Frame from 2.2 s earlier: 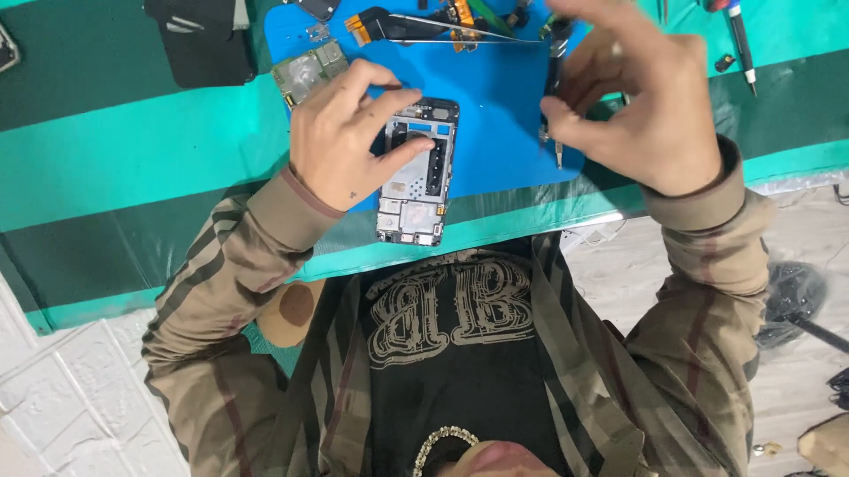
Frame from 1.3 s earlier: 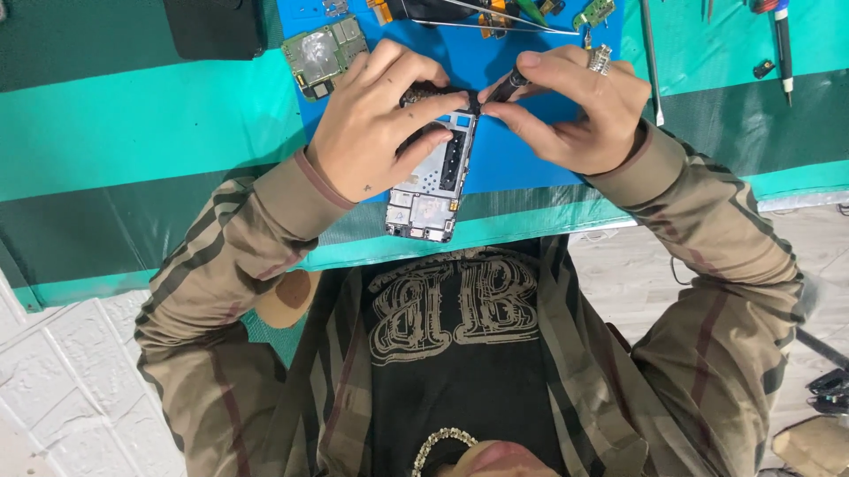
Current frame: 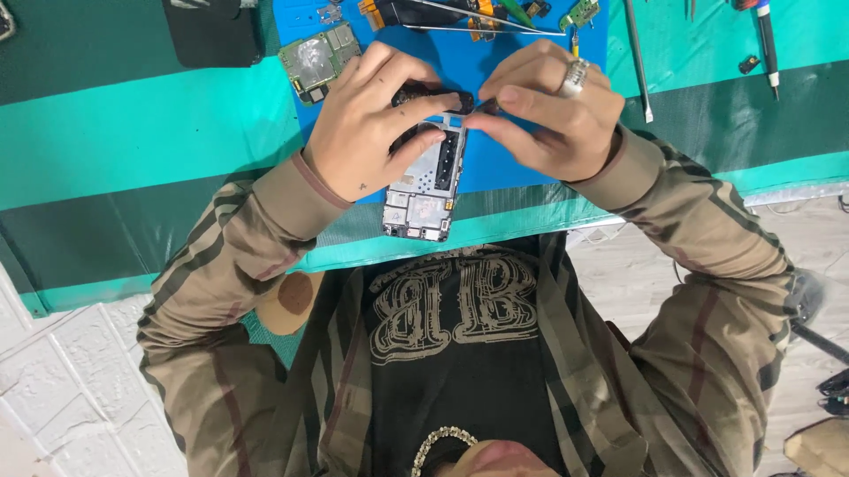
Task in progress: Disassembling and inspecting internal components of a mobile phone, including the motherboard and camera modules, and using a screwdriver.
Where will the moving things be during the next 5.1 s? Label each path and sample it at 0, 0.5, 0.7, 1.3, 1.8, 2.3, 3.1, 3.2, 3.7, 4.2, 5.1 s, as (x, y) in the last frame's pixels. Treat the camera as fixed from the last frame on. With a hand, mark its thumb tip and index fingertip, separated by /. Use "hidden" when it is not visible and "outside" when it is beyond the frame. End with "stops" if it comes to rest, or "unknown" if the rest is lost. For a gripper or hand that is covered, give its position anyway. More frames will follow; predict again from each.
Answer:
black precision screwdriver: (488, 106) (488, 112) (491, 102) (479, 110) (479, 114) (485, 104) (484, 107) (484, 105) (490, 92) (509, 73) (533, 54)
left hand: (450, 125)/(456, 97) (450, 125)/(456, 99) (451, 126)/(457, 98) (453, 130)/(455, 99) (448, 129)/(463, 98) (449, 128)/(453, 103) (448, 129)/(452, 101) (449, 129)/(451, 100) (448, 130)/(452, 100) (448, 128)/(453, 99) (350, 26)/(331, 28)
right hand: (465, 129)/(499, 100) (479, 129)/(492, 101) (468, 120)/(492, 90) (461, 134)/(477, 90) (485, 116)/(477, 91) (466, 120)/(485, 84) (478, 125)/(488, 82) (465, 123)/(490, 83) (493, 102)/(495, 64) (499, 77)/(546, 26) (525, 54)/outside

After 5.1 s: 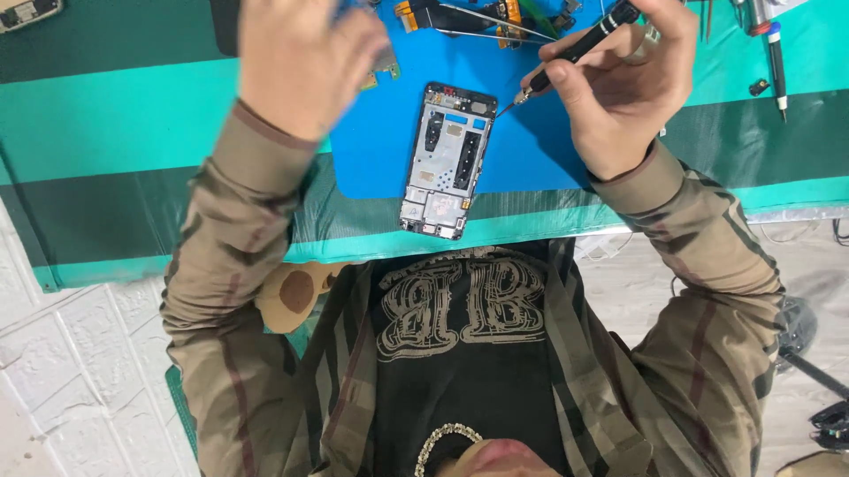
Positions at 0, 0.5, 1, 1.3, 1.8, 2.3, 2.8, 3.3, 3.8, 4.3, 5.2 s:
black precision screwdriver: (570, 56) (560, 58) (567, 64) (544, 101) (541, 117) hidden hidden hidden (540, 181) stops
opened phone frame: (448, 162) (448, 162) (448, 162) (447, 166) (452, 165) (450, 165) (450, 166) (445, 179) stops
small black speaker module: (479, 106) (479, 106) (479, 106) (479, 106) (479, 106) (480, 107) (479, 98) (481, 123) (580, 102) (585, 124) (588, 109)
left hand: (386, 26)/(369, 26) (336, 3)/(325, 6) (399, 27)/(382, 41) (464, 125)/(466, 88) (477, 113)/(471, 89) (464, 97)/(466, 98) (474, 109)/(473, 81) (482, 146)/(484, 102) (591, 172)/(616, 98) (600, 223)/(635, 145) (600, 213)/(625, 124)
right hand: (556, 60)/(627, 2) (544, 65)/outside (541, 66)/(550, 23) (521, 96)/(509, 52) (502, 105)/(505, 73) (488, 123)/(494, 87) (491, 111)/(498, 92) (496, 129)/(498, 130) (615, 103)/(610, 92) (646, 128)/(640, 101) (650, 130)/(631, 97)

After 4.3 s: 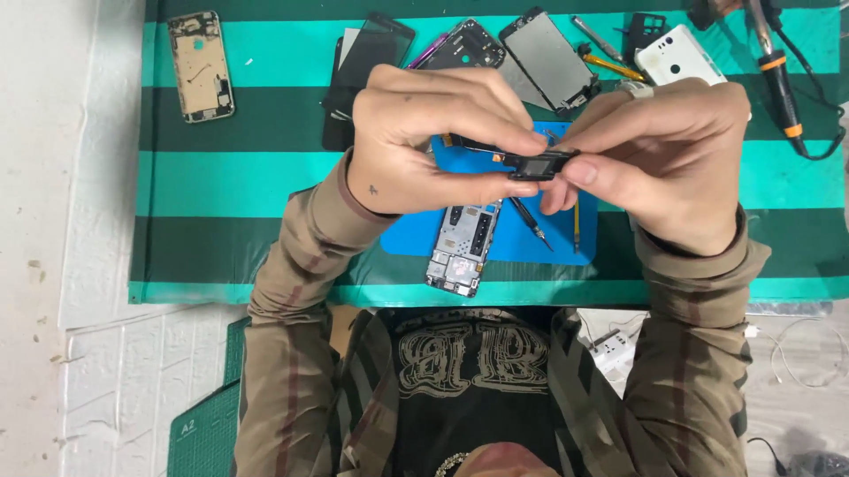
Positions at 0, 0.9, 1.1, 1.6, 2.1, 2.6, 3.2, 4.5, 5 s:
small black speaker module: (537, 166) (538, 159) (538, 151) (529, 120) (524, 91) (532, 90) (540, 113) hidden hidden
left hand: (536, 193)/(537, 146) (536, 189)/(533, 139) (533, 174)/(537, 127) (505, 119)/(523, 100) (524, 107)/(519, 58) (527, 100)/(526, 63) (531, 110)/(537, 91) (541, 119)/(544, 86) (539, 109)/(550, 91)
right hand: (562, 163)/(561, 155) (563, 164)/(558, 154) (564, 155)/(557, 143) (544, 151)/(554, 116) (538, 113)/(546, 94) (542, 94)/(552, 67) (529, 122)/(538, 116) (531, 102)/(545, 104) (538, 106)/(546, 98)

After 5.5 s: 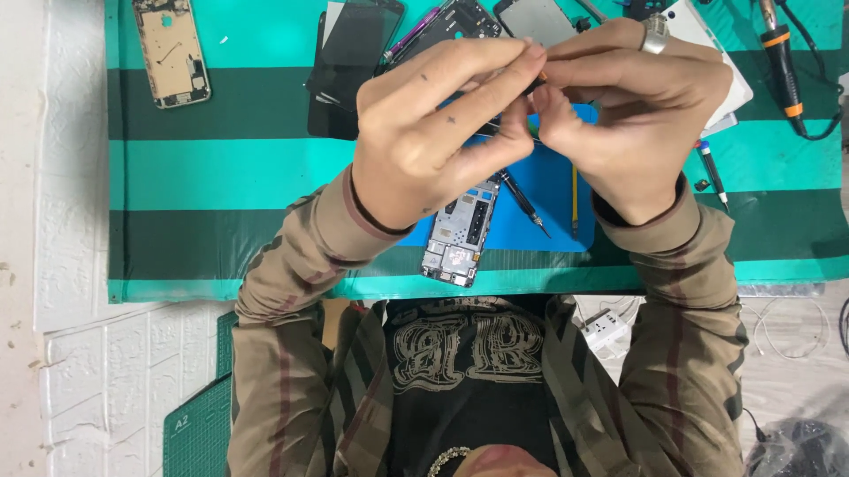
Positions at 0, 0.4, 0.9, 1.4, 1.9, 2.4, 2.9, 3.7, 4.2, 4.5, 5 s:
small black speaker module: (535, 83) (534, 82) (537, 78) (540, 75) (543, 71) (550, 82) (550, 80) (553, 78) (566, 51) (565, 59) (558, 77)
left hand: (518, 83)/(538, 63) (512, 76)/(534, 59) (521, 84)/(530, 60) (537, 91)/(530, 57) (534, 78)/(540, 53) (549, 102)/(544, 58) (552, 106)/(539, 56) (558, 113)/(537, 56) (529, 79)/(528, 44) (519, 76)/(531, 46) (519, 75)/(533, 62)
right hand: (536, 77)/(541, 67) (533, 72)/(537, 70) (530, 76)/(536, 74) (519, 67)/(533, 62) (538, 70)/(547, 63) (559, 91)/(567, 81) (571, 85)/(575, 70) (562, 81)/(606, 19) (570, 67)/(592, 12) (563, 72)/(600, 14) (558, 87)/(580, 72)

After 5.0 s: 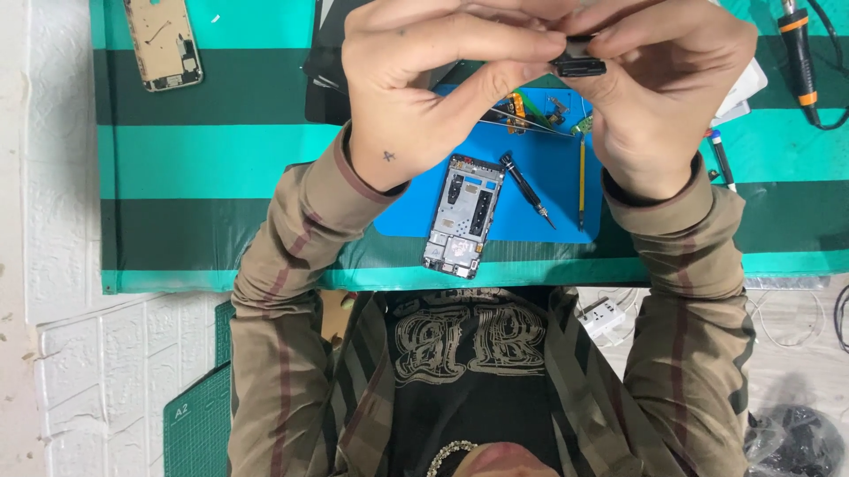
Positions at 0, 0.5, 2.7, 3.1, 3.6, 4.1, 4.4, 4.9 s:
opened phone frame: (464, 216) (464, 216) (464, 216) (468, 204) (472, 144) (496, 117) (518, 121) (620, 102)
small black speaker module: (577, 62) (589, 76) (576, 107) (555, 162) (539, 150) stops
left hand: (537, 60)/(552, 46) (558, 91)/(562, 64) (461, 122)/(474, 98) (481, 260)/(464, 164) (424, 174)/(446, 70) (458, 134)/(430, 45) (474, 149)/(479, 119) (419, 108)/(401, 83)
right hand: (574, 74)/(597, 57) (582, 63)/(602, 75) (569, 124)/(582, 126) (555, 170)/(577, 102) (511, 209)/(541, 104) (508, 164)/(515, 131) (502, 174)/(512, 118) (637, 103)/(648, 48)

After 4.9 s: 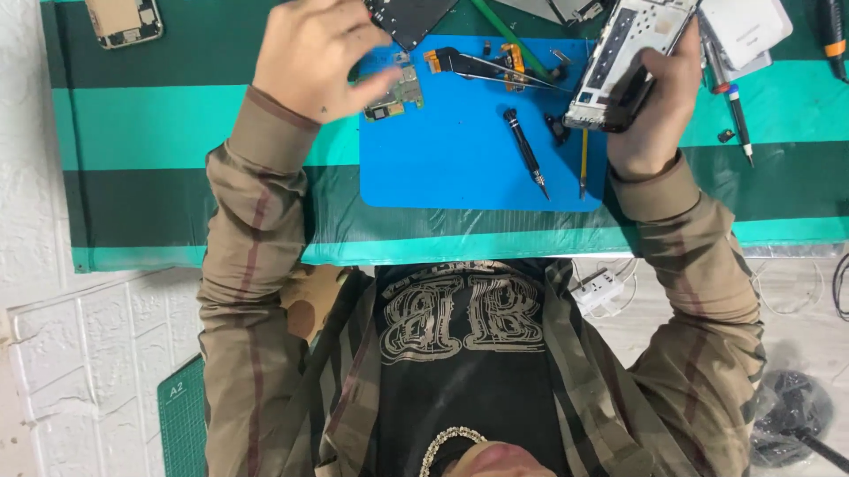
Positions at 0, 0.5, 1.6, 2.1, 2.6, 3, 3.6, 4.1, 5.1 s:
opened phone frame: (629, 56) (607, 57) (463, 144) (453, 158) stops
green phone motherboard: (391, 91) (391, 93) (444, 55) (473, 88) (493, 128) (494, 131) (502, 136) stops
left hand: (405, 69)/(385, 41) (393, 118)/(384, 68) (441, 86)/(414, 24) (469, 137)/(448, 60) (468, 130)/(473, 104) (467, 131)/(469, 121) (473, 151)/(475, 137) stops
right hand: (647, 59)/outside (626, 74)/(627, 7) (496, 160)/(495, 135) (511, 142)/(518, 110) (517, 137)/(527, 140) (523, 139)/(528, 135) (531, 157)/(527, 150) (528, 169)/(536, 165) (497, 156)/(502, 162)

